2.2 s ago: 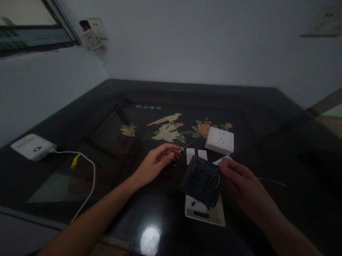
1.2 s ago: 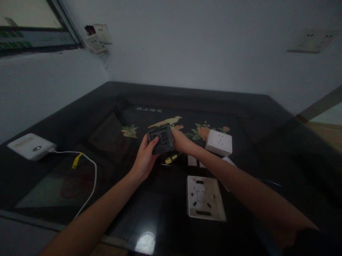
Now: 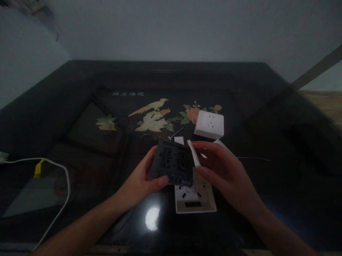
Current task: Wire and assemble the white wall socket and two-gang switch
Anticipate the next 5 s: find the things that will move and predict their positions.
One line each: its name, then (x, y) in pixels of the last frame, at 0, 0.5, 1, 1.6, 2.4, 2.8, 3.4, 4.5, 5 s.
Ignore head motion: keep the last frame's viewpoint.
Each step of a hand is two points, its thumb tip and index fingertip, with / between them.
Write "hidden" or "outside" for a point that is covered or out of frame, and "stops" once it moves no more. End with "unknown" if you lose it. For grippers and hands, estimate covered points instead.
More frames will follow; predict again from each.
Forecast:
dark gray switch body: (172, 163) (171, 161) (170, 162) (170, 167) (166, 165) (166, 166) (167, 165) (213, 157) (210, 158)
white switch rocker: (193, 154) (184, 150) (172, 162) (166, 166) (169, 165) (172, 166) (176, 159) (243, 163) (231, 162)
white switch rocker: (179, 141) (179, 141) (179, 141) (179, 141) (179, 141) (179, 141) (179, 141) (179, 145) (186, 159)
left hand: (168, 179)/(170, 148) (180, 186)/(171, 145) (182, 188)/(170, 144) (181, 196)/(169, 144) (180, 189)/(161, 149) (177, 188)/(160, 150) (174, 191)/(160, 145) (178, 152)/(178, 136) (190, 167)/(183, 143)
right hand: (195, 167)/(193, 147) (192, 165)/(189, 148) (186, 179)/(181, 152) (185, 182)/(181, 154) (183, 181)/(174, 157) (193, 182)/(175, 160) (196, 164)/(189, 142) (222, 157)/(220, 147) (214, 163)/(219, 149)

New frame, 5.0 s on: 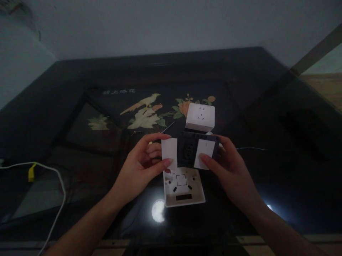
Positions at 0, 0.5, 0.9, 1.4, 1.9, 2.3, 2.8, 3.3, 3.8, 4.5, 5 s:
dark gray switch body: (197, 151) (198, 154) (197, 166) (194, 165) (190, 156) (188, 163) (187, 163) (187, 164) (190, 163) (187, 160) (172, 152)
white switch rocker: (205, 154) (204, 163) (205, 176) (204, 175) (198, 164) (196, 167) (194, 169) (196, 170) (198, 167) (194, 162) (178, 149)
white switch rocker: (169, 153) (181, 176) (181, 183) (181, 173) (179, 162) (178, 166) (176, 169) (177, 169) (179, 166) (178, 162) (163, 153)
left hand: (175, 161)/(167, 137) (173, 174)/(181, 174) (175, 178)/(173, 178) (178, 173)/(171, 171) (181, 168)/(172, 142) (181, 168)/(178, 141) (183, 167)/(179, 153) (182, 168)/(174, 154) (188, 176)/(180, 145) (189, 180)/(181, 140) (176, 170)/(167, 128)
right hand: (200, 155)/(206, 141) (198, 166)/(203, 150) (197, 177)/(199, 165) (195, 178)/(199, 163) (193, 170)/(198, 153) (191, 171)/(196, 153) (190, 172)/(194, 157) (189, 173)/(192, 157) (190, 169)/(196, 153) (192, 169)/(195, 139) (206, 163)/(201, 142)

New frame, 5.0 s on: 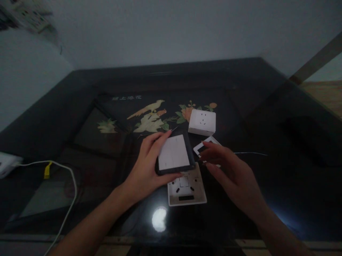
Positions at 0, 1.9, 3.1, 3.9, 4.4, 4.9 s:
dark gray switch body: (175, 153) hidden (136, 125) stops
open white mounting box: (186, 186) (181, 183) (181, 182) (131, 136) (118, 141) (116, 142)
white switch trim frame: (207, 149) (207, 149) (207, 149) (204, 157) (177, 174) (132, 165)
right hand: (206, 164)/(202, 145) (198, 205)/(183, 173) (197, 206)/(182, 173) (204, 167)/(200, 148) (183, 188)/(169, 168) (130, 183)/(128, 161)

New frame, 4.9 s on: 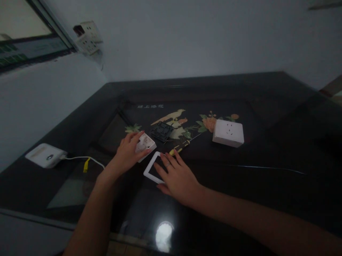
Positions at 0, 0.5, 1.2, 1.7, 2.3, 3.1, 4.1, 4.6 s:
dark gray switch body: (162, 132) (162, 132) (150, 125) (154, 125) stops
open white mounting box: (144, 145) (145, 141) (136, 140) stops
white switch trim frame: (158, 169) (164, 160) (164, 159) (169, 162) (166, 157) stops
yellow and black screwdriver: (182, 146) (182, 146) (182, 146) (182, 146) (182, 146) (186, 144) (297, 141) (287, 145)
white wall socket with box: (228, 133) (228, 133) (228, 133) (226, 132) (229, 141) (209, 179) stops
left hand: (148, 148)/(143, 133) (151, 144)/(150, 133) (147, 143)/(150, 134) (171, 156)/(175, 144) (194, 165)/(200, 150) (223, 207)/(203, 152) (227, 226)/(207, 156) (221, 208)/(204, 152)
right hand: (157, 186)/(155, 165) (163, 153)/(161, 145) (153, 132)/(152, 123) (218, 141)/(217, 121) (232, 149)/(228, 134) (194, 141)/(183, 137) (286, 143)/(331, 119) (278, 148)/(299, 135)

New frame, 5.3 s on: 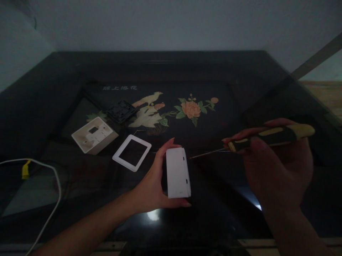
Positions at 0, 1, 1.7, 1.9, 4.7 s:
yellow and black screwdriver: (259, 141) (233, 80) (164, 100) (114, 131) (111, 184)
white wall socket with box: (178, 173) (177, 172) (179, 176) (179, 180) (188, 187)
left hand: (190, 211)/(172, 140) (185, 166)/(180, 149) (182, 166)/(180, 150) (181, 165)/(181, 151) (180, 166)/(178, 157)
right hand: (249, 138)/(271, 124) (200, 93)/(223, 69) (157, 121)/(140, 97) (133, 144)/(101, 128) (139, 180)/(114, 175)

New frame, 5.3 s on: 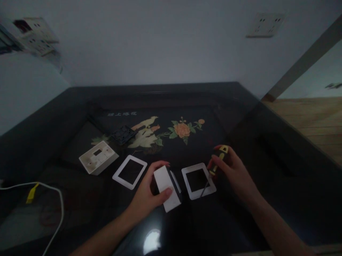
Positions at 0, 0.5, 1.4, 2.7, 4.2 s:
yellow and black screwdriver: (216, 165) (214, 163) (227, 171) (190, 150) (190, 152)
white wall socket with box: (168, 188) (169, 182) (176, 183) (178, 178) (178, 177)
white socket trim frame: (198, 181) (206, 164) stops
left hand: (173, 186)/(166, 165) (176, 193)/(167, 170) (174, 201)/(176, 165) (179, 195)/(177, 162) (180, 195)/(177, 161)
right hand: (211, 154)/(215, 151) (214, 148)/(213, 155) (229, 169)/(232, 162) (181, 154)/(181, 146) (188, 157)/(179, 146)

